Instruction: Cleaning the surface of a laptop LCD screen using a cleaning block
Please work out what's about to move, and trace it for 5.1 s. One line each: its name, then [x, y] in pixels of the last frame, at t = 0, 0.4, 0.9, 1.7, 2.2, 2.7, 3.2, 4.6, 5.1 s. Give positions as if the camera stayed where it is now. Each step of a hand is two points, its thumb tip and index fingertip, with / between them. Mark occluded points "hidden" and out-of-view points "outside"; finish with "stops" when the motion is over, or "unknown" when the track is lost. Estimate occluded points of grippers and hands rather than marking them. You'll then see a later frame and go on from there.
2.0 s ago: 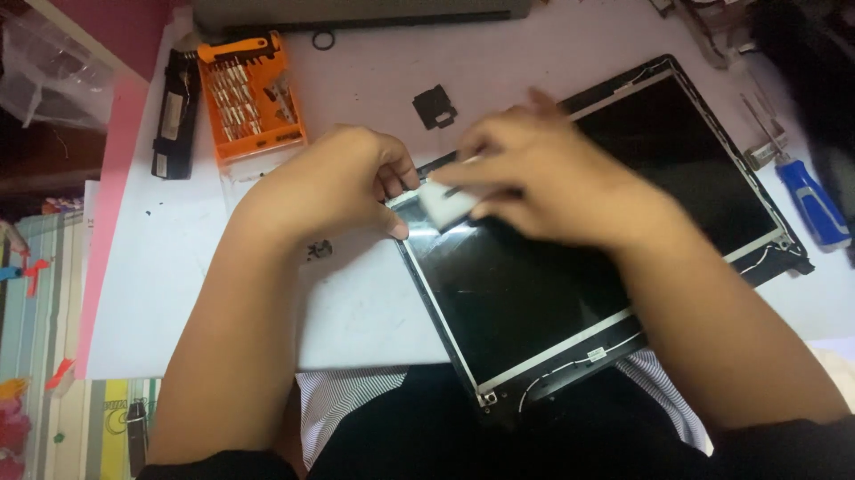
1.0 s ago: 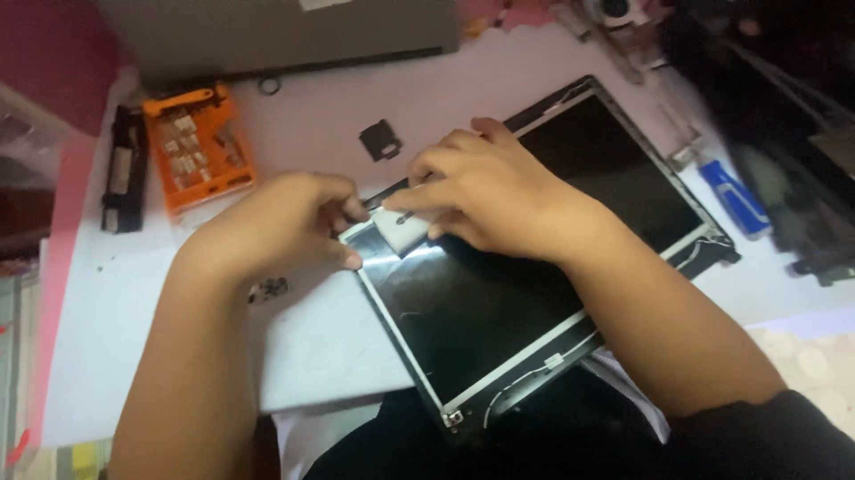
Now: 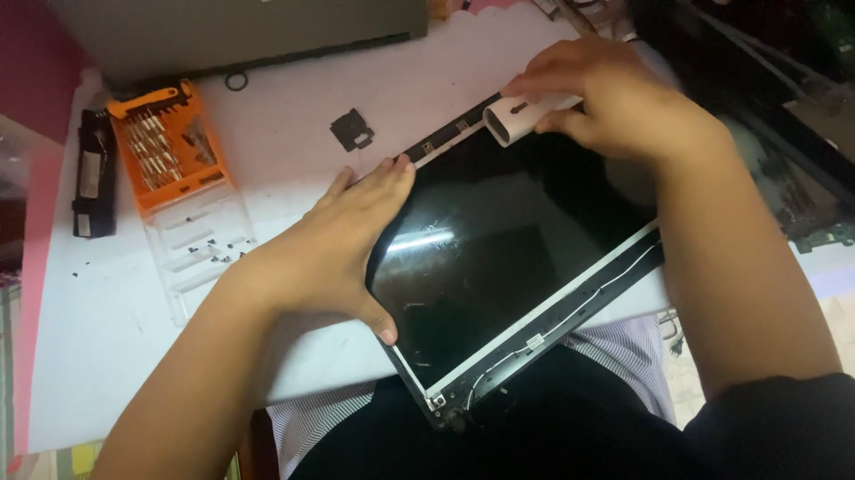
white cleaning block with pink slider: [525, 115] [565, 169] [613, 237] [516, 321] [530, 300] [554, 273] [439, 354] [438, 355] [552, 258]
left hand: [395, 348]/[413, 168] [389, 349]/[414, 168] [390, 350]/[415, 169] [389, 354]/[420, 172] [393, 350]/[420, 173] [400, 349]/[425, 170] [374, 347]/[417, 176] [374, 321]/[411, 172] [373, 318]/[411, 172]
right hand: [549, 123]/[511, 93] [592, 184]/[550, 148] [642, 247]/[602, 216] [537, 332]/[500, 304] [562, 316]/[514, 285] [589, 283]/[546, 257] [464, 353]/[422, 339] [455, 383]/[418, 344] [581, 272]/[541, 243]

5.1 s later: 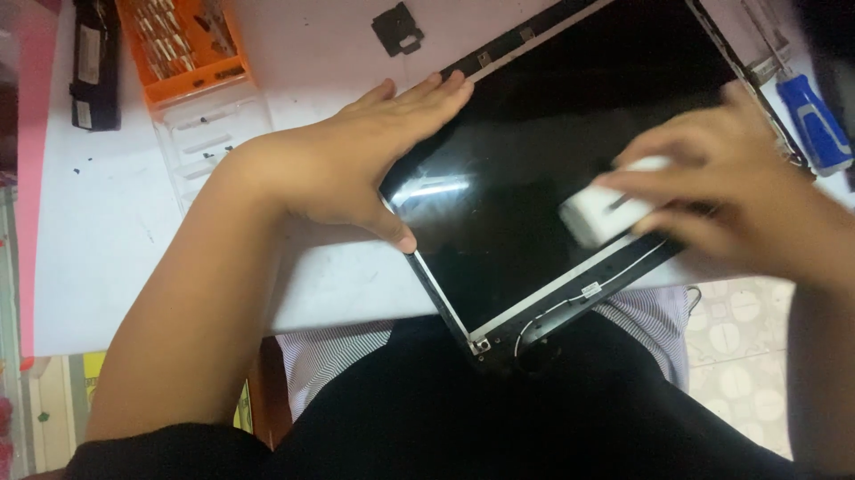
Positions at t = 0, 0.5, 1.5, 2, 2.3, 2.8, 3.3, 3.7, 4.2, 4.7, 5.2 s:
white cleaning block with pink slider: [615, 205] [480, 272] [637, 93] [453, 207] [473, 171] [524, 154] [741, 72] [524, 126] [680, 26] [466, 152] outside
left hand: [404, 252]/[467, 83] [413, 255]/[469, 83] [404, 259]/[470, 82] [406, 259]/[463, 78] [409, 263]/[463, 81] [415, 263]/[469, 78] [418, 261]/[469, 78] [418, 261]/[465, 74] [418, 264]/[463, 71] [421, 266]/[455, 62] [428, 261]/[462, 62]
right hand: [645, 225]/[605, 187] [502, 275]/[459, 259] [639, 126]/[652, 56] [440, 243]/[475, 203] [468, 216]/[495, 148] [510, 185]/[541, 138] [713, 88]/[759, 65] [505, 154]/[544, 118] [666, 47]/[700, 1] [463, 190]/[470, 120] [665, 11]/outside

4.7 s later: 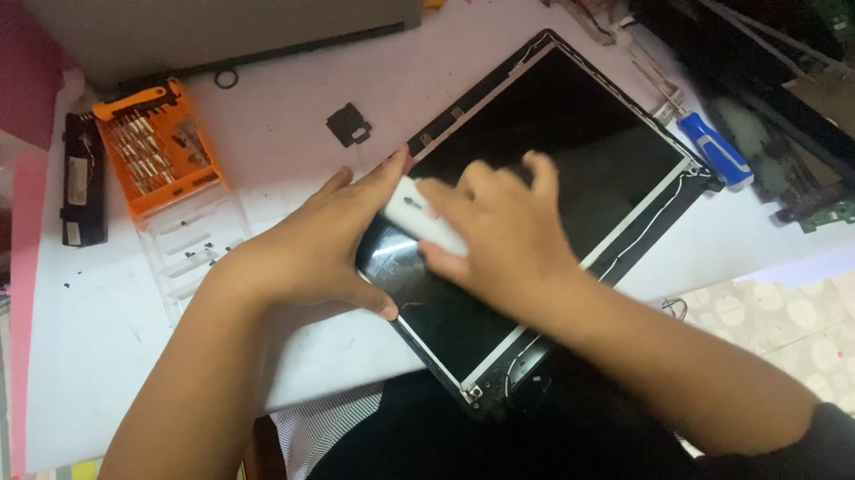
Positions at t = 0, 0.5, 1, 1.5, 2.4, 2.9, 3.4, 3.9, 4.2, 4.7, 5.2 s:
white cleaning block with pink slider: [423, 217] [565, 59] [433, 243] [644, 77] [632, 109] [416, 207] [410, 210] [472, 269] [519, 305] [438, 261] [394, 227]
laptop LCD screen in black lid: [516, 213] [518, 208] [518, 221] [522, 219] [522, 210] [519, 205] [517, 194] stops
left hand: [397, 324]/[401, 147] [402, 319]/[407, 146] [396, 324]/[409, 148] [406, 322]/[409, 148] [404, 318]/[415, 147] [353, 200]/[371, 197] [367, 199]/[370, 200] [372, 200]/[368, 201] [373, 198]/[371, 201] [373, 204]/[369, 203] [366, 200]/[365, 202]
right hand: [426, 250]/[423, 190] [570, 82]/[582, 30] [441, 275]/[431, 216] [633, 90]/[655, 62] [618, 133]/[650, 83] [437, 231]/[392, 189] [433, 231]/[382, 184] [506, 288]/[451, 264] [542, 321]/[518, 309] [464, 273]/[416, 247] [421, 242]/[370, 212]

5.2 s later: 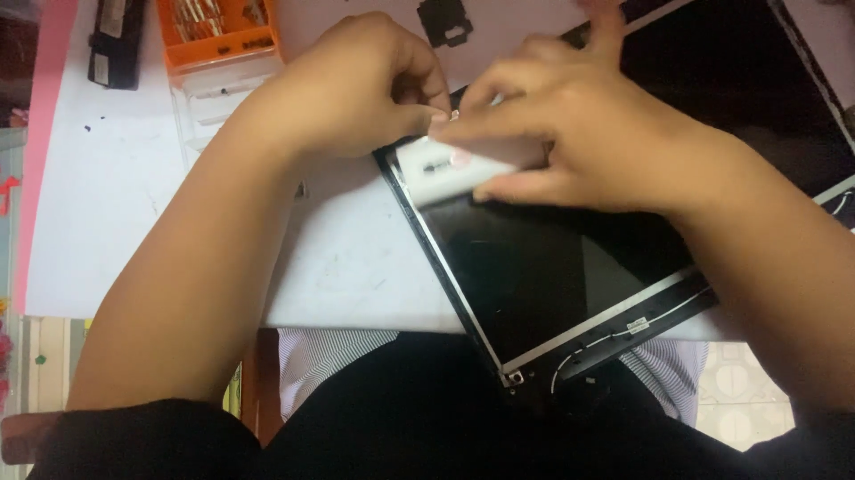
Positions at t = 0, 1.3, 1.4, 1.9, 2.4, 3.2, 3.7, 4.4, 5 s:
white cleaning block with pink slider: [461, 167] [531, 312] [506, 288] [431, 159] [469, 186] [557, 284] [490, 143] [608, 300] [521, 124]
laptop LCD screen in black lid: [625, 167] [620, 165] [620, 165] [619, 169] [641, 174] stops
left hand: [434, 124]/[433, 126] [444, 127]/[440, 130] [441, 125]/[440, 131] [434, 122]/[436, 134] [447, 122]/[437, 132] [451, 128]/[447, 129] [445, 124]/[453, 121] [448, 125]/[444, 133] [450, 131]/[445, 128]
right hand: [486, 194]/[438, 141] [543, 325]/[517, 307] [531, 299]/[478, 271] [454, 181]/[413, 131] [502, 215]/[460, 165] [591, 302]/[554, 280] [522, 170]/[471, 117] [652, 320]/[606, 303] [555, 149]/[506, 87]

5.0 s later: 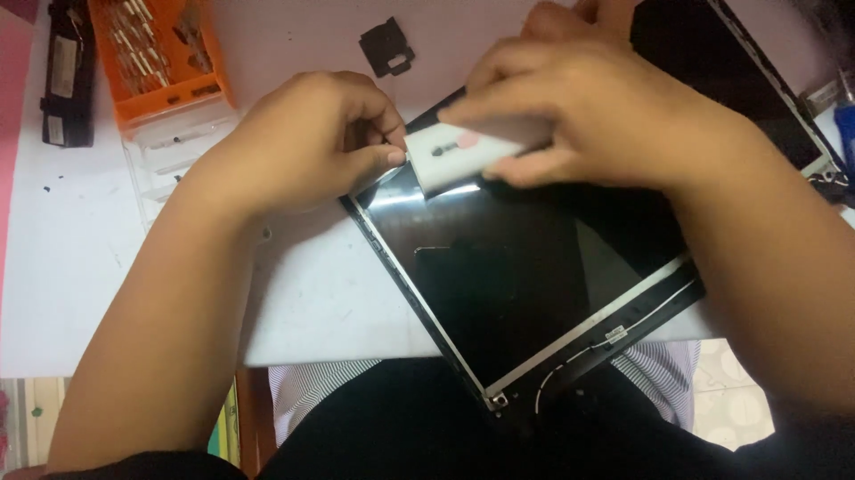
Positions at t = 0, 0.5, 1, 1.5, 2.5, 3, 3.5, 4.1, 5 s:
white cleaning block with pink slider: [468, 149] [525, 218] [591, 311] [750, 156] [666, 221] [702, 194] [492, 296] [773, 166] [503, 292]
laptop LCD screen in black lid: [592, 184] [594, 187] [592, 188] [597, 189] [595, 197] [591, 196] [583, 204] [595, 197] [592, 194]
left hand: [401, 162]/[396, 159] [393, 157]/[393, 162] [397, 161]/[393, 164] [395, 159]/[391, 161] [388, 171]/[398, 163] [392, 173]/[399, 158] [389, 174]/[398, 155] [391, 168]/[399, 156] [403, 289]/[430, 130]
right hand: [503, 170]/[448, 116] [566, 235]/[499, 192] [608, 352]/[598, 306] [753, 193]/[746, 122] [727, 226]/[665, 183] [726, 227]/[702, 151] [439, 364]/[443, 294] [720, 185]/[753, 127] [453, 361]/[461, 287]

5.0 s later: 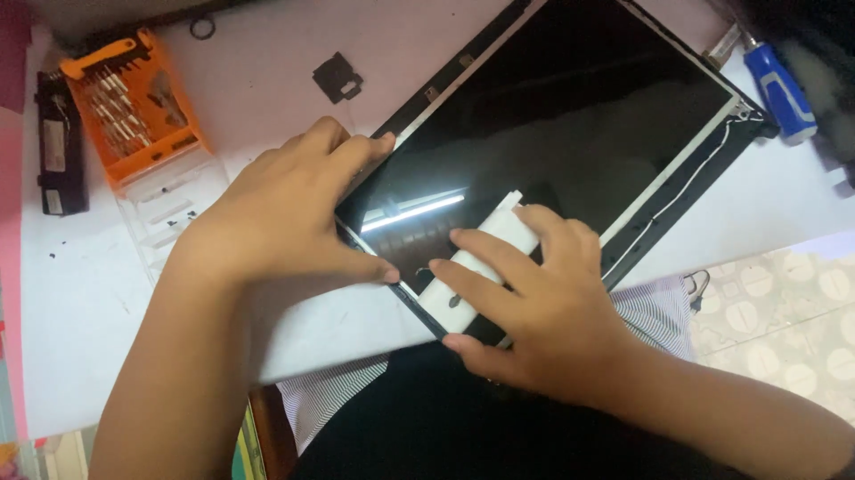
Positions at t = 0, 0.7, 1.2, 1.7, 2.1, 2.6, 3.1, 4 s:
white cleaning block with pink slider: [478, 267] [679, 121] [502, 273] [675, 130] [571, 222] [550, 248] [655, 154] [668, 186]
laptop LCD screen in black lid: [538, 167] [550, 162] [545, 162] [548, 164] [550, 165] [548, 165] [555, 163] [555, 167]
right hand: [447, 339]/[439, 269] [659, 145]/[674, 85] [466, 346]/[461, 276] [657, 157]/[671, 95] [535, 279]/[540, 211] [524, 309]/[520, 238] [636, 189]/[641, 126] [644, 237]/[639, 181]

